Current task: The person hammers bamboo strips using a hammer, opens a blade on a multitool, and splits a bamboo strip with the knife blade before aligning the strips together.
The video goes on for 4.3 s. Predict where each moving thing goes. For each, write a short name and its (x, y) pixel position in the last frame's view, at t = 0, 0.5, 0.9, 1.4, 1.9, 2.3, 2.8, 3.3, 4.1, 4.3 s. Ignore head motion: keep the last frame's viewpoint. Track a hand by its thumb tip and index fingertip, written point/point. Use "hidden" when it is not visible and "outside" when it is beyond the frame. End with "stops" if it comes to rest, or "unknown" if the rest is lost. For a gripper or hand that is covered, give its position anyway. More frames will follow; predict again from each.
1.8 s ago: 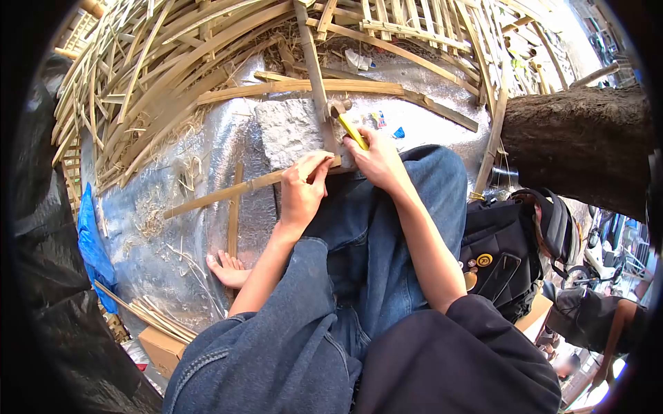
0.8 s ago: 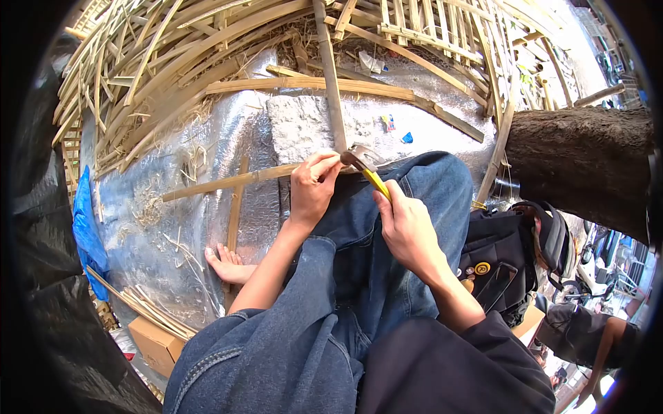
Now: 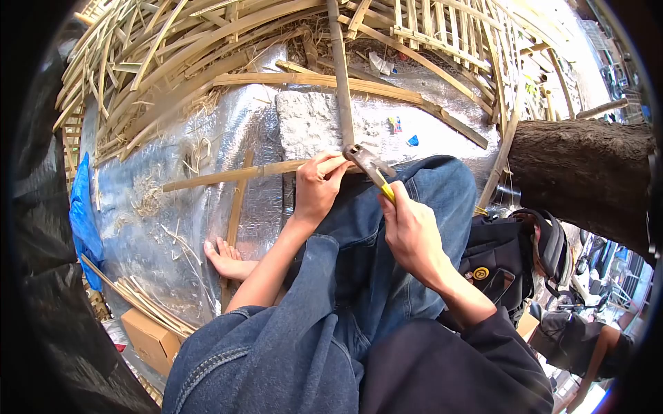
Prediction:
claw hammer with yellow handle: (385, 188) (385, 188) (385, 184) (383, 182) (386, 183) (388, 183) (387, 181) (390, 179) (389, 175) (383, 178)
left hand: (345, 165)/(346, 160) (345, 165)/(346, 159) (345, 165)/(345, 159) (344, 164)/(344, 161) (346, 163)/(345, 160) (346, 163)/(344, 159) (347, 164)/(347, 158) (324, 161)/(316, 147) (318, 167)/(276, 178) (318, 166)/(276, 177)

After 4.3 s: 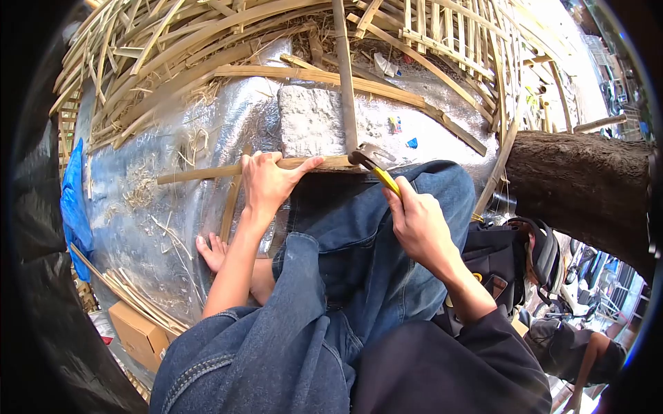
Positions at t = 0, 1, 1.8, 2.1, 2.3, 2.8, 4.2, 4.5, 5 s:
claw hammer with yellow handle: (386, 180) (392, 175) (391, 181) (391, 178) (391, 180) (402, 173) (388, 171) (393, 170) (393, 177)
right hand: (387, 195)/(396, 196) (390, 189)/(401, 190) (388, 192)/(400, 193) (393, 191)/(402, 192) (391, 193)/(399, 194) (393, 188)/(401, 190) (388, 187)/(395, 186) (396, 184)/(403, 185) (391, 189)/(401, 190)

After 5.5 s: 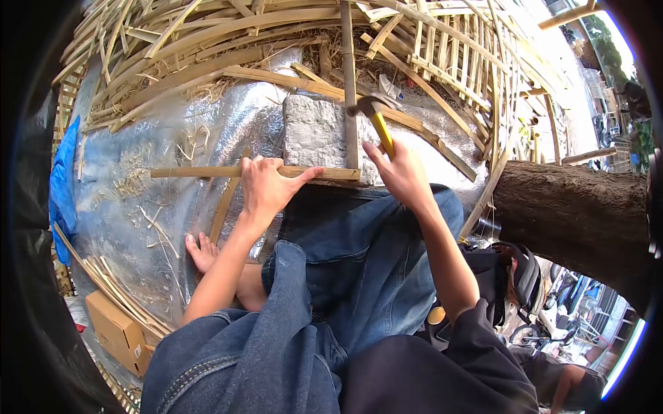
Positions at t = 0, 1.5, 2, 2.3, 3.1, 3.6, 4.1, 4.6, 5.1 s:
claw hammer with yellow handle: (383, 135) (344, 114) (321, 98) (321, 102) (356, 160) (357, 165) (352, 174) (368, 162) (358, 167)
light tan bamboo strip: (256, 171) (236, 175) (227, 169) (232, 174) stops
grey-brown bamboo strip: (350, 83) (333, 87) (307, 76) (307, 76) (313, 77) (314, 76) (312, 77) (310, 75) (308, 72)
left hand: (319, 175)/(275, 179) (288, 174)/(247, 178) (280, 162)/(240, 176) (284, 164)/(245, 176) (293, 163)/(256, 184) (294, 165)/(258, 182) stops
right hand: (366, 143)/(381, 156) (331, 127)/(340, 129) (308, 108)/(316, 108) (311, 117)/(329, 115) (358, 175)/(367, 175) (358, 179)/(372, 181) (354, 188)/(368, 186) (360, 179)/(372, 181) (359, 183)/(372, 184)

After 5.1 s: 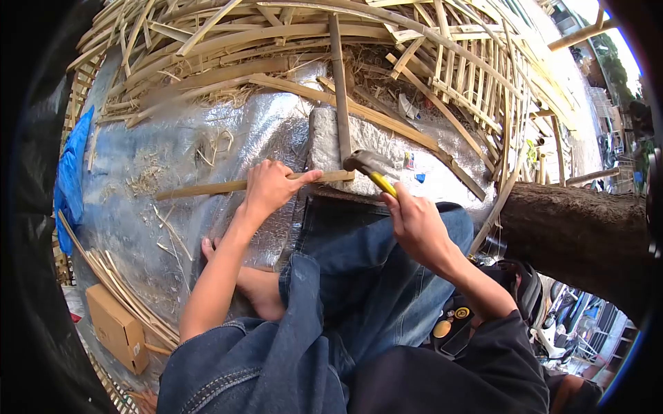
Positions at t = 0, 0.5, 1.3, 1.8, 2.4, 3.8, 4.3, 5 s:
claw hammer with yellow handle: (383, 184) (382, 187) (399, 177) (378, 186) (383, 181) (383, 190) (395, 184) (381, 158)
right hand: (384, 199)/(395, 201) (382, 202)/(393, 204) (392, 197)/(403, 200) (382, 201)/(393, 202) (385, 195)/(394, 195) (379, 203)/(390, 202) (393, 199)/(396, 209) (376, 165)/(375, 182)

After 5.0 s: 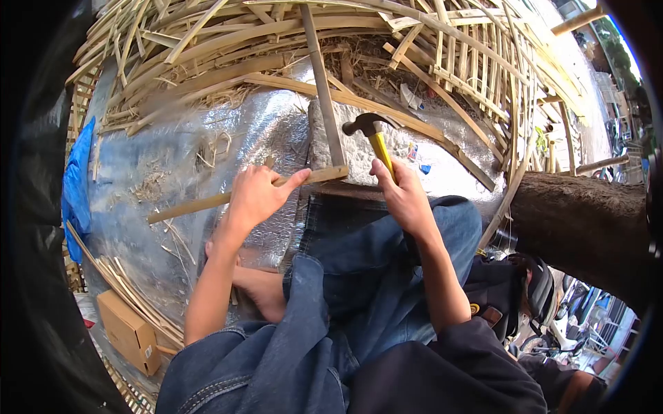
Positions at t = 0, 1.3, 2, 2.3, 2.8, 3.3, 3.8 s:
claw hammer with yellow handle: (381, 153) (378, 199) (387, 201) (386, 193) (388, 204) (390, 203) (379, 206)
light tan bamboo strip: (247, 193) (253, 201) (267, 193) stops
left hand: (307, 173)/(270, 194) (322, 184)/(313, 186) (357, 121)/(355, 102) (366, 121)/(366, 100) (360, 116)/(359, 106) stops
right hand: (375, 161)/(376, 178) (379, 213)/(390, 219) (387, 216)/(396, 223) (386, 207)/(397, 213) (383, 214)/(394, 216) (383, 215)/(395, 217) (381, 221)/(393, 224)

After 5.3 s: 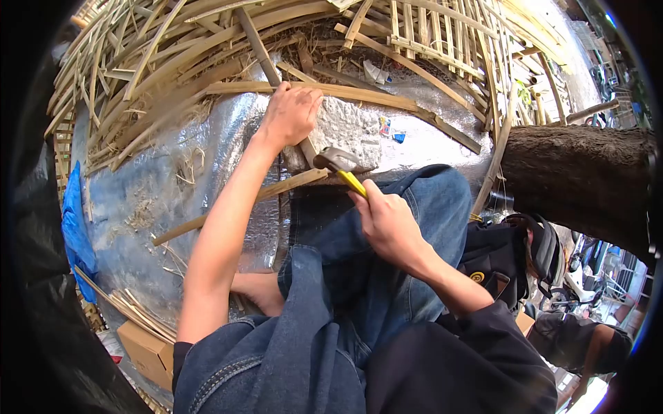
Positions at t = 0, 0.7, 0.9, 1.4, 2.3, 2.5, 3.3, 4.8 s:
claw hammer with yellow handle: (353, 183) (416, 188) (451, 190) (476, 172) (417, 96) (348, 113) (437, 205) (446, 176)
light tan bamboo strip: (241, 200) (236, 199) (181, 178) hidden hidden hidden (268, 32) (231, 163)
grey-brown bamboo strip: (278, 86) (295, 79) (308, 50) hidden outside (312, 62) (296, 210) (293, 269)
left hand: (319, 102)/(319, 95) (259, 190)/(272, 163) (214, 164)/(232, 122) unknown
right hand: (353, 200)/(365, 201) (413, 201)/(407, 211) (449, 204)/(437, 215) (475, 186)/(451, 202) (317, 129)/(361, 148) (260, 119)/(277, 139) (421, 201)/(408, 214) (451, 175)/(425, 191)

